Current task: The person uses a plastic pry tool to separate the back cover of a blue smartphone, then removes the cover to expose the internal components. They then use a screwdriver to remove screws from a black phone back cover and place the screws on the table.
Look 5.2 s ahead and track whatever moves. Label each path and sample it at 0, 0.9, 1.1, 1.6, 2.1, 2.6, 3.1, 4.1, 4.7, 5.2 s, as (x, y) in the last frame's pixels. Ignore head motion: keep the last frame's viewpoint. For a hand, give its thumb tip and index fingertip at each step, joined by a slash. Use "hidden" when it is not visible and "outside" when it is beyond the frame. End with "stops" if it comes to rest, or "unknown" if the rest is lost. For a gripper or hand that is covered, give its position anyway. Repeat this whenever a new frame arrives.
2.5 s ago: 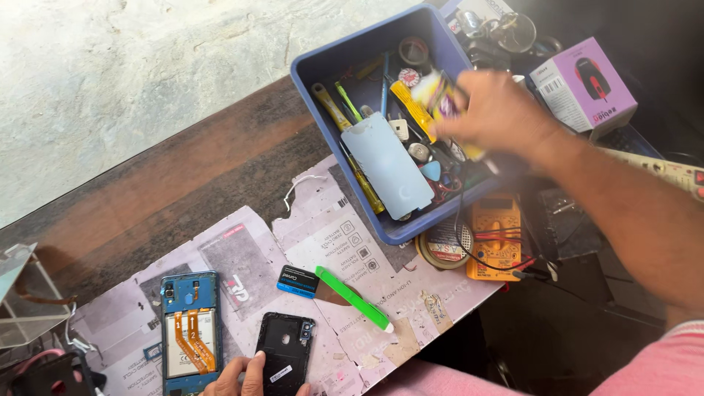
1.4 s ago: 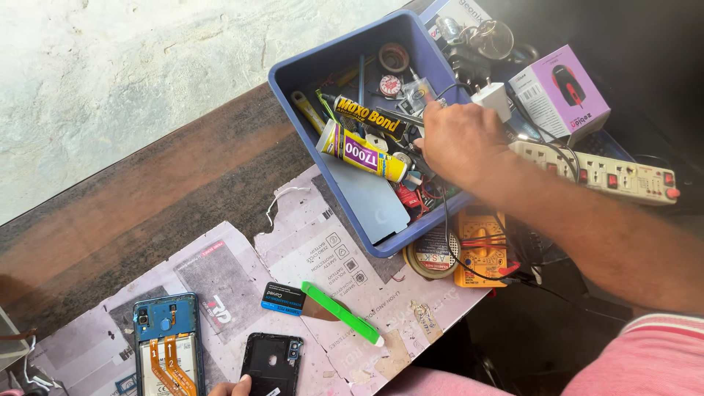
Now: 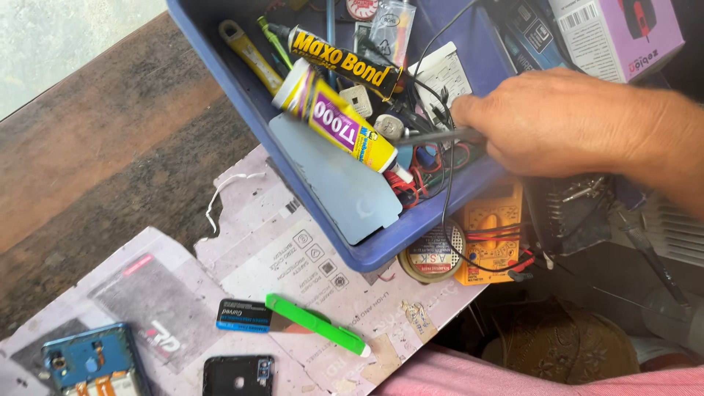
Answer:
black phone back cover: (238, 383) outside outside outside outside outside outside stops
green screwdriver: hidden (446, 301) (370, 369) (336, 367) (324, 355) outside (350, 381) outside outside outside
dark metal tweezers: (440, 137) (518, 272) (382, 369) (358, 345) (336, 347) stops
left hand: (266, 391)/(219, 366) outside outside outside outside outside outside outside outside outside
right hand: (503, 140)/(488, 127) (520, 284)/(510, 251) (403, 375)/(398, 345) (381, 353)/(393, 341) (331, 362)/(344, 352) outside (329, 382)/(335, 375) outside outside (301, 392)/(294, 388)

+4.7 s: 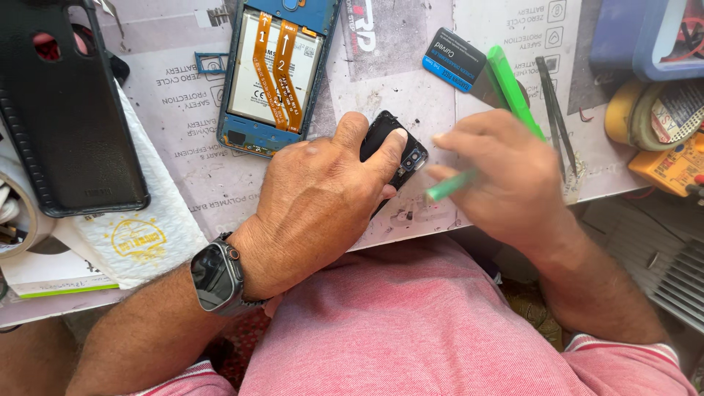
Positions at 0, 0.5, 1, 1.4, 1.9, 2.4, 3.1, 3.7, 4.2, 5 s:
black phone back cover: (376, 165) (378, 163) (366, 163) (378, 171) (377, 168) (377, 165) (379, 172) (379, 178) (382, 200) (370, 175)
green screwdriver: (456, 181) (428, 188) (537, 183) (593, 160) (482, 221) (471, 222) (448, 159) (498, 182) (511, 182) (482, 221)
opened blue smartphone: (277, 68) (277, 68) (277, 68) (277, 68) (277, 68) (277, 68) (277, 68) (277, 68) (321, 80) (190, 46)
left hand: (392, 195)/(399, 135) (388, 193)/(401, 137) (388, 180)/(416, 161) (390, 206)/(405, 166) (388, 212)/(405, 149) (395, 215)/(404, 150) (390, 216)/(398, 158) (407, 230)/(399, 180) (344, 107)/(289, 50) (390, 230)/(392, 179)
right hand: (436, 172)/(447, 145) (430, 158)/(435, 147) (501, 152)/(521, 158) (536, 161)/(528, 158) (454, 196)/(459, 192) (450, 197)/(450, 193) (440, 153)/(442, 136) (491, 184)/(509, 185) (513, 182)/(514, 172) (446, 197)/(455, 192)

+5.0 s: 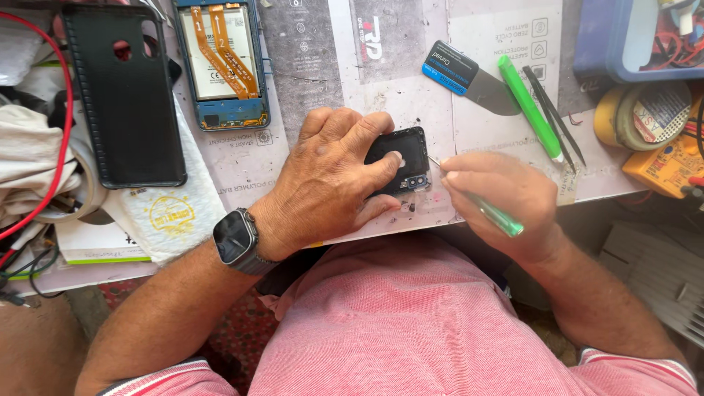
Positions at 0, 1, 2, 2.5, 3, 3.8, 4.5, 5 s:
green screwdriver: (480, 201) (476, 206) (473, 210) (464, 201) (468, 199) (421, 184) (484, 212) (457, 226)
right hand: (446, 182)/(454, 175) (445, 185)/(451, 177) (441, 187)/(451, 180) (436, 178)/(445, 173) (439, 177)/(448, 173) (436, 161)/(435, 151) (461, 177)/(456, 162) (446, 203)/(433, 189)

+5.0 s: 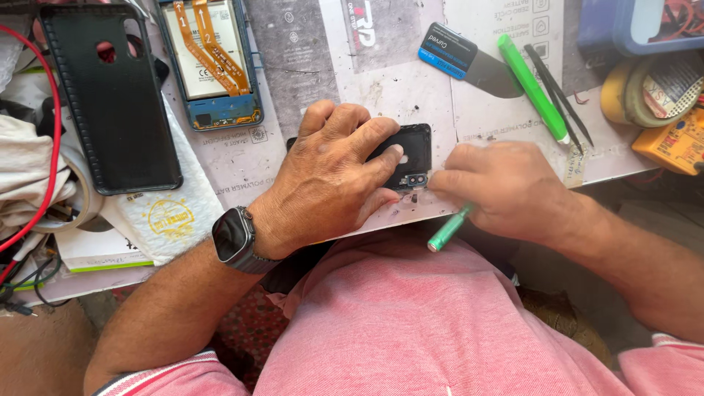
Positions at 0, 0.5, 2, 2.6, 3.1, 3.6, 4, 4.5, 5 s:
black phone back cover: (368, 162) (369, 162) (370, 159) (372, 160) (364, 154) (368, 140) stops
green screwdriver: (460, 218) (450, 208) (481, 191) (480, 188) (484, 200) (477, 209) (471, 201) (474, 200) (438, 154)
left hand: (392, 205)/(397, 155) (391, 206)/(400, 156) (386, 209)/(394, 159) (387, 211)/(395, 161) (377, 208)/(397, 172) (400, 190)/(381, 140) (398, 190)/(379, 149) (396, 192)/(378, 148) (395, 196)/(378, 151)
right hand: (447, 195)/(433, 182) (447, 193)/(440, 182) (451, 168)/(458, 159) (455, 169)/(460, 160) (455, 182)/(457, 174) (450, 185)/(451, 175) (447, 180)/(446, 172) (448, 179)/(449, 172) (423, 163)/(430, 138)

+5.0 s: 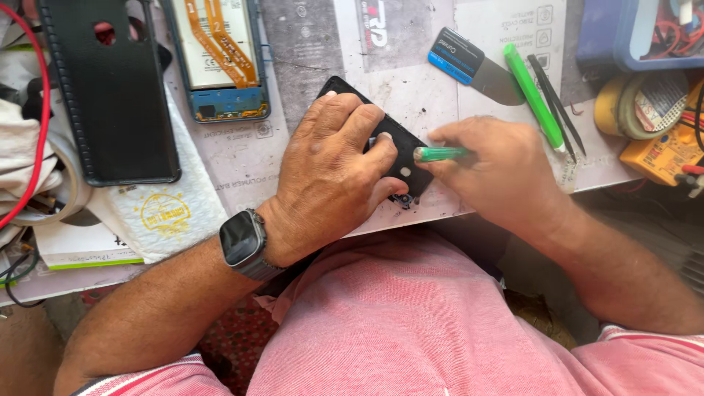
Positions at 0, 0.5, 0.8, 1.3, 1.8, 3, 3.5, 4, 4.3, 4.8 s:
black phone back cover: (376, 141) (393, 153) (382, 122) (369, 122) (360, 120) (350, 100) (380, 124) (367, 123) (361, 117) (351, 115)
green screwdriver: (442, 154) (454, 137) (466, 110) (437, 121) (437, 123) (437, 147) (464, 128) stops
dark metal tweezers: (556, 105) (556, 105) (556, 105) (556, 105) (556, 105) (556, 105) (541, 82) (600, 122) (497, 188) (466, 204)
left hand: (399, 193)/(386, 148) (423, 194)/(354, 102) (396, 150)/(394, 109) (370, 139)/(377, 116) (366, 138)/(369, 110) (359, 111)/(359, 92) (378, 132)/(346, 35) (380, 153)/(375, 104) (369, 174)/(379, 116) (370, 161)/(353, 99)
right hand: (428, 162)/(436, 137) (451, 158)/(455, 149) (441, 147)/(438, 150) (415, 153)/(418, 158) (410, 149)/(416, 149) (426, 164)/(436, 146) (543, 135)/(552, 125) (609, 149)/(614, 114) (470, 200)/(473, 194) (415, 201)/(415, 190)

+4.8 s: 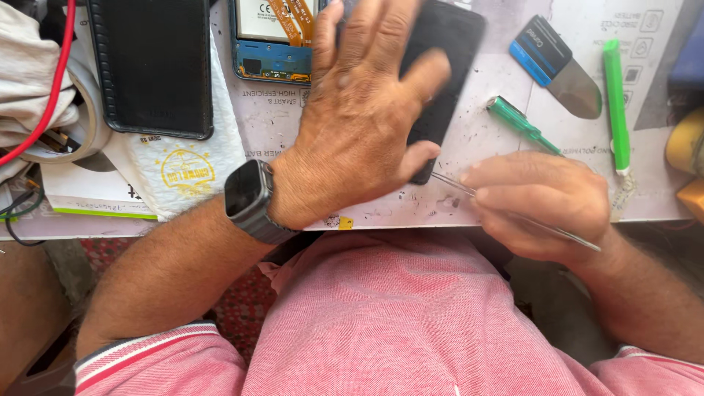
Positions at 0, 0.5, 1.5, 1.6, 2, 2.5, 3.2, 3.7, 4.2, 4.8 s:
black phone back cover: (429, 88) (456, 67) (450, 60) (450, 59) (450, 62) (450, 61) (443, 60) stops
dark metal tweezers: (515, 211) (508, 213) (500, 195) (497, 197) (524, 168) (488, 206) (486, 204) (482, 209) (473, 210) (481, 207)
left hand: (434, 146)/(440, 69) (426, 117)/(467, 27) (429, 126)/(423, 85) (427, 127)/(422, 86) stops
right hand: (479, 200)/(487, 188) (480, 195)/(477, 189) (459, 179)/(470, 165) (461, 174)/(469, 162) (472, 159)/(486, 145) (459, 181)/(461, 167) (445, 188)/(451, 177) (443, 184)/(452, 177) (436, 191)/(444, 181) (440, 192)/(453, 185)

